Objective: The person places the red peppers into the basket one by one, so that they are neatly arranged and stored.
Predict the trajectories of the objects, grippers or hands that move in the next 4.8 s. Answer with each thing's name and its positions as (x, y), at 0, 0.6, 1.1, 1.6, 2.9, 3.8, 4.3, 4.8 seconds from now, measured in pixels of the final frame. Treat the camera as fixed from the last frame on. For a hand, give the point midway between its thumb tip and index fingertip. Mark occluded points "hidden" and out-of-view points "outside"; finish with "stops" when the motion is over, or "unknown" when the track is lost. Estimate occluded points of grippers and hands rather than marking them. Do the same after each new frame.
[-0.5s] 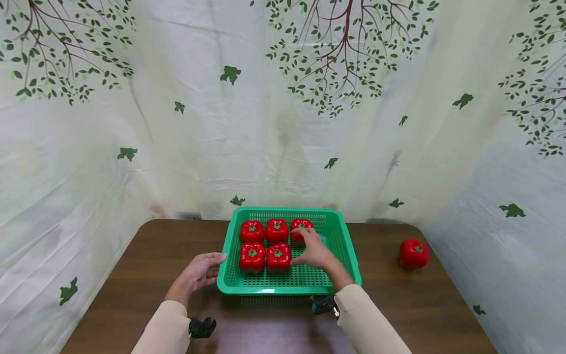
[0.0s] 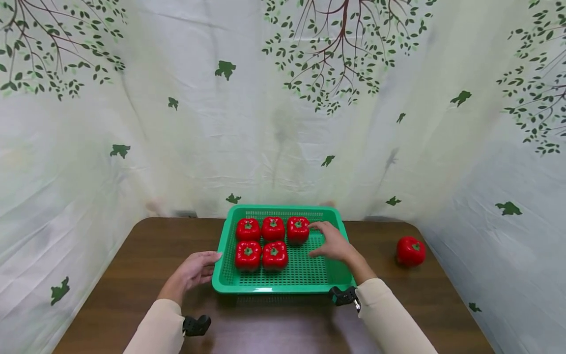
red bell pepper: (410, 252) (410, 252) (410, 252) (410, 252) (409, 252) (402, 258) (395, 255) (389, 252)
right hand: (300, 240) (342, 226) (372, 231) (391, 238) (405, 252) (396, 258) (386, 255) (381, 251)

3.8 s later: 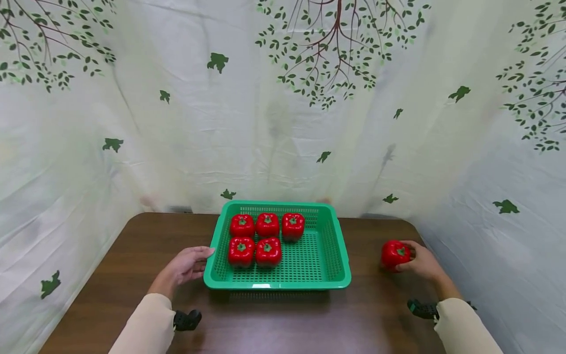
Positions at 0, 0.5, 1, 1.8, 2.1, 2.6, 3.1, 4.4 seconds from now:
red bell pepper: (396, 256) (388, 253) (382, 250) (359, 236) (350, 238) (335, 237) (323, 237) (297, 246)
right hand: (391, 255) (381, 253) (375, 249) (353, 235) (345, 236) (329, 234) (318, 235) (292, 244)

